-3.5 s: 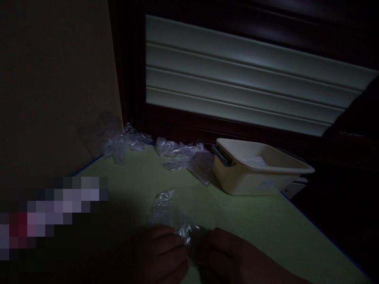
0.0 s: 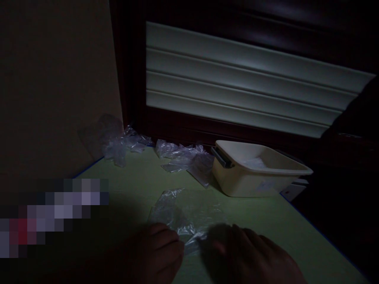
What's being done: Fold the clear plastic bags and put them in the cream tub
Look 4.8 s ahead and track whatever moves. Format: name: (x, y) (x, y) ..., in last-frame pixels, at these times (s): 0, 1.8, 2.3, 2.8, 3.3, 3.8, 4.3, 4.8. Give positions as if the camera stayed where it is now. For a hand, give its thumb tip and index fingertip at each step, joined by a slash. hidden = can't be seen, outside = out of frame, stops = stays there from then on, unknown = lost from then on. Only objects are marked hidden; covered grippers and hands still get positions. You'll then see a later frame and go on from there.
clear plastic bag: (187, 221) (187, 221) (181, 226) (179, 236) (180, 240) (181, 241) stops
left hand: (183, 264)/(188, 263) (162, 220)/(165, 225) (161, 227)/(171, 221) (162, 235)/(165, 230) (166, 235)/(163, 235) unknown

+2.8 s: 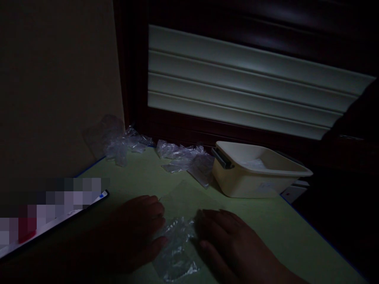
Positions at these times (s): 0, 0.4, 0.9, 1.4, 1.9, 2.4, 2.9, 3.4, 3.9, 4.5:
clear plastic bag: (179, 235) (180, 239) (181, 241) (181, 241) (184, 242) (187, 239) (186, 239) (185, 240) (187, 243) (193, 244)
right hand: (203, 244)/(194, 228) (203, 238)/(194, 224) (203, 238)/(190, 224) (207, 219)/(196, 207) (207, 201)/(204, 199) (212, 195)/(213, 201) (213, 195)/(212, 197) (209, 202)/(211, 204) (213, 202)/(211, 205) (216, 207)/(207, 208)

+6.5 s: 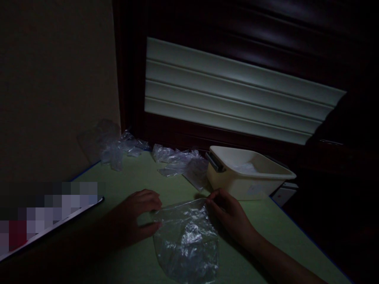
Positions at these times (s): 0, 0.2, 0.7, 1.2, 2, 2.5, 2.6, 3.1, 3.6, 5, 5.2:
clear plastic bag: (187, 239) (186, 240) (184, 237) (181, 236) (181, 239) (174, 241) (173, 241) (173, 241) (173, 241) (182, 240) (182, 239)
left hand: (157, 220)/(162, 215) (156, 213)/(158, 221) (156, 220)/(162, 205) (155, 212)/(156, 218) (154, 212)/(157, 222) (156, 213)/(157, 225) (155, 213)/(157, 225) (149, 215)/(164, 218) (142, 231)/(160, 235) (149, 228)/(153, 239) (153, 221)/(171, 217)
right hand: (208, 199)/(210, 204) (207, 202)/(208, 198) (205, 209)/(204, 205) (205, 215)/(203, 203) (216, 216)/(205, 213) (186, 276)/(180, 222) outside/(178, 228) outside/(175, 234) outside/(176, 234) (201, 226)/(197, 215) (203, 228)/(203, 224)

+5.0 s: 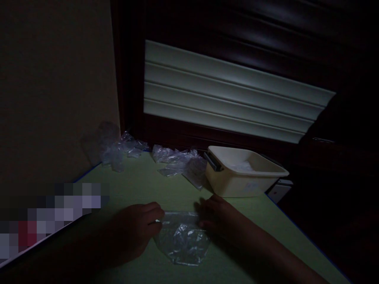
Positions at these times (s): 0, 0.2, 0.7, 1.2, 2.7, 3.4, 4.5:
clear plastic bag: (183, 236) (183, 235) (182, 232) (182, 230) (188, 235) (186, 236) (192, 235)
left hand: (152, 226)/(156, 236) (156, 219)/(172, 215) (160, 221)/(160, 217) (160, 218)/(155, 220) (169, 232)/(170, 240) (150, 256)/(172, 243) (161, 262)/(170, 248)
right hand: (201, 222)/(197, 212) (203, 225)/(203, 221) (205, 213)/(201, 212) (199, 218)/(194, 208) (190, 259)/(174, 234) (193, 259)/(179, 243) (190, 263)/(178, 242)

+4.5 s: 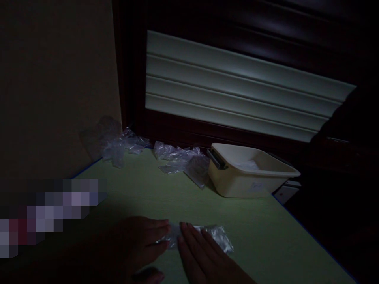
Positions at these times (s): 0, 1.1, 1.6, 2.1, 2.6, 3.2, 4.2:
clear plastic bag: (192, 236) (189, 225) (182, 234) (180, 232) (182, 228) (179, 226) (181, 223)
left hand: (158, 264)/(169, 249) (162, 260)/(168, 253) (152, 249)/(176, 247) (155, 260)/(176, 257) (162, 246)/(177, 251) (168, 240)/(171, 252) (166, 243)/(174, 246)
right hand: (189, 266)/(177, 242) (192, 252)/(184, 243) (197, 235)/(184, 224) (189, 253)/(180, 251) (194, 244)/(188, 254) (193, 255)/(179, 241) (186, 247)/(180, 255)

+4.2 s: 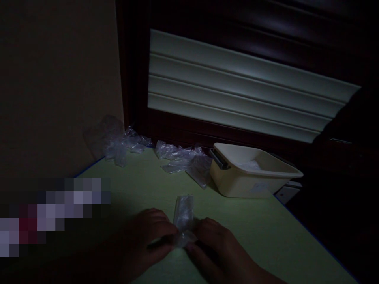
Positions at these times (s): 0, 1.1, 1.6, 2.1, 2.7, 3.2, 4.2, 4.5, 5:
clear plastic bag: (184, 222) (182, 224) (181, 222) (180, 221) (180, 220) (180, 220) (181, 223) (184, 231) (171, 242)
left hand: (169, 241)/(176, 244) (169, 234)/(178, 236) (173, 229)/(184, 231) (173, 231)/(180, 240) (174, 230)/(180, 242) (173, 231)/(179, 241) (169, 231)/(177, 238) (168, 233)/(177, 234) (163, 226)/(175, 221)
right hand: (189, 246)/(183, 253) (189, 243)/(185, 247) (189, 241)/(177, 244) (190, 236)/(184, 242) (197, 245)/(177, 233) (200, 241)/(182, 230) (186, 257)/(180, 238) (189, 248)/(180, 239) (192, 249)/(181, 239)

